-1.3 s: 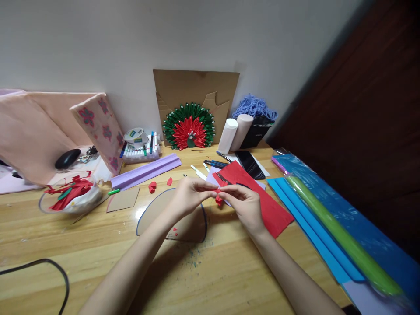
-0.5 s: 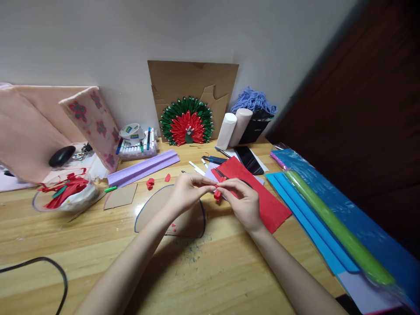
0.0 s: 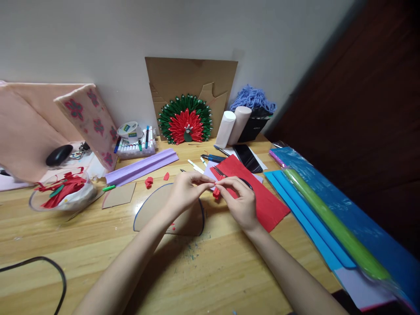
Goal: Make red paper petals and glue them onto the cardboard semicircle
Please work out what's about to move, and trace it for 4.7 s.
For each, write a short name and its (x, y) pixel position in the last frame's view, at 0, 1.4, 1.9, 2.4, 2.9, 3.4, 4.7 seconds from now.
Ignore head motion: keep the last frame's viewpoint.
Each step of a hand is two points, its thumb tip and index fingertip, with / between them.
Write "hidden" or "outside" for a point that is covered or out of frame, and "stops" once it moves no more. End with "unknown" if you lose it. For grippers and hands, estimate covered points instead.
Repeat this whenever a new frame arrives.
left hand: (214, 184)/(216, 184) (215, 190)/(214, 193) (214, 191)/(215, 194) (210, 191)/(211, 199) (209, 187)/(212, 193) (215, 186)/(217, 193) (216, 185)/(215, 188)
right hand: (219, 186)/(217, 185) (219, 188)/(215, 189) (218, 190)/(214, 190) (217, 194)/(210, 193) (218, 193)/(213, 192) (217, 187)/(215, 187) (217, 187)/(217, 191)

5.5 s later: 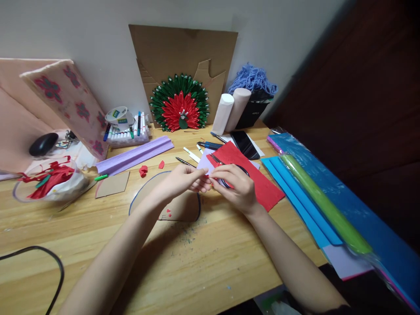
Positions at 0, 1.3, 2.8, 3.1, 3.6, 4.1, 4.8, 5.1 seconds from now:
left hand: (212, 169)/(212, 184) (215, 181)/(215, 180) (212, 174)/(216, 176) (213, 173)/(216, 176) (216, 176)/(215, 171) (214, 169)/(211, 173) stops
right hand: (215, 180)/(210, 179) (216, 177)/(214, 178) (219, 175)/(218, 175) (219, 175)/(219, 173) (215, 172)/(219, 168) stops

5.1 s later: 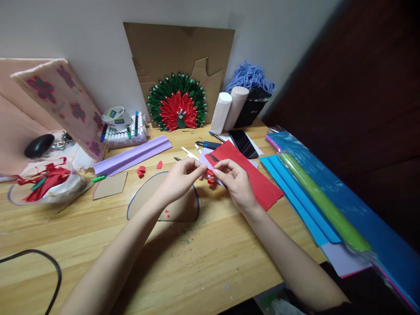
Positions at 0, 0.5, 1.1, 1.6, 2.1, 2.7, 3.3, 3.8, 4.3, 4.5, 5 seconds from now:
red paper petal: (210, 171) (212, 170) (210, 171) (208, 172) (155, 196) (147, 217) (147, 218) (148, 220) (145, 219) stops
left hand: (211, 167)/(207, 176) (212, 170)/(209, 175) (209, 171)/(207, 180) (208, 170)/(206, 180) (158, 192)/(160, 195) (147, 210)/(150, 212) (149, 211)/(152, 212) (149, 213)/(152, 214) (143, 210)/(145, 213) (146, 212)/(146, 216) (140, 210)/(141, 211)
right hand: (214, 171)/(215, 168) (212, 174)/(215, 169) (213, 176)/(213, 170) (213, 171)/(211, 176) (192, 192)/(195, 195) (177, 213)/(181, 216) (162, 218)/(158, 216) (161, 217)/(156, 218) stops

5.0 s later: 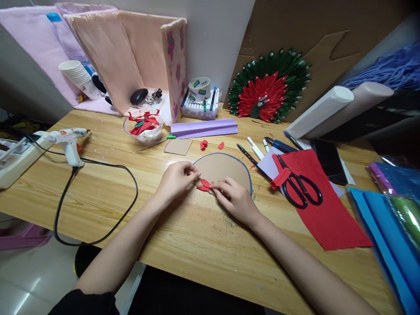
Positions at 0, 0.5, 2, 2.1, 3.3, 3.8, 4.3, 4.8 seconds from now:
red paper petal: (205, 183) (204, 185) (163, 164) (163, 164) (175, 157) (184, 167) stops
white hot glue gun: (68, 144) (68, 144) (61, 175) (72, 183) (231, 176) (226, 181) stops
left hand: (200, 174)/(198, 175) (163, 166)/(165, 174) (84, 193)/(77, 191) (95, 203)/(84, 204) (172, 158)/(174, 157) (175, 176)/(182, 173) (175, 180)/(184, 174) (175, 180)/(184, 175)
right hand: (216, 191)/(210, 189) (214, 184)/(214, 187) (183, 160)/(177, 162) (180, 172)/(175, 171) (224, 185)/(215, 182) (222, 193)/(214, 197) (221, 196)/(216, 203) (222, 194)/(219, 204)

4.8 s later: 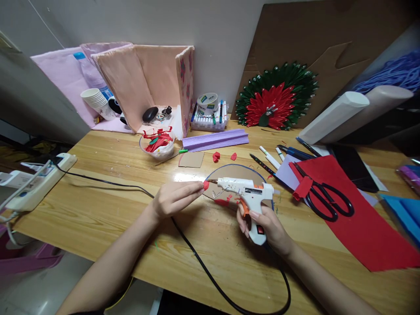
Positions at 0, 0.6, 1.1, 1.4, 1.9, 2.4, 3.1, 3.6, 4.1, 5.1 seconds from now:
red paper petal: (205, 186) (205, 186) (201, 182) (183, 166) (35, 186) (130, 172) (227, 195) stops
white hot glue gun: (251, 198) (250, 198) (253, 198) (252, 189) (108, 169) (97, 169) stops
left hand: (196, 196)/(206, 191) (195, 195)/(205, 191) (194, 186)/(200, 185) (181, 168)/(180, 163) (24, 192)/(27, 187) (121, 174)/(125, 170) (223, 192)/(223, 192) stops
right hand: (247, 210)/(244, 220) (247, 211)/(245, 223) (250, 211)/(245, 219) (248, 200)/(234, 200) (97, 191)/(107, 180) (112, 207)/(101, 200) (251, 200)/(246, 199) (243, 203)/(232, 201) (240, 205)/(229, 202) (245, 205)/(235, 200)

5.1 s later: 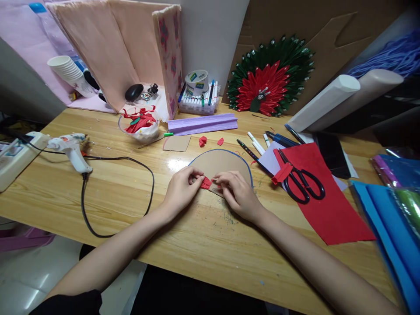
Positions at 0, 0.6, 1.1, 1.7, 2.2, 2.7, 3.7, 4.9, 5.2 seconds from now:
red paper petal: (207, 181) (205, 180) (205, 180) (205, 180) (227, 188) (226, 189) stops
cardboard semicircle with blue outline: (221, 169) (221, 169) (221, 169) (226, 175) (234, 172) stops
left hand: (202, 177)/(204, 176) (200, 176)/(200, 178) (195, 174)/(196, 173) (195, 176)/(195, 174) (227, 190)/(227, 190) (222, 188)/(224, 189) (222, 188)/(222, 189) (221, 187)/(221, 189) (226, 192)/(226, 192)
right hand: (224, 188)/(214, 184) (222, 191)/(212, 188) (220, 187)/(218, 175) (233, 201)/(226, 181) (231, 188)/(231, 190) (231, 189)/(232, 191) stops

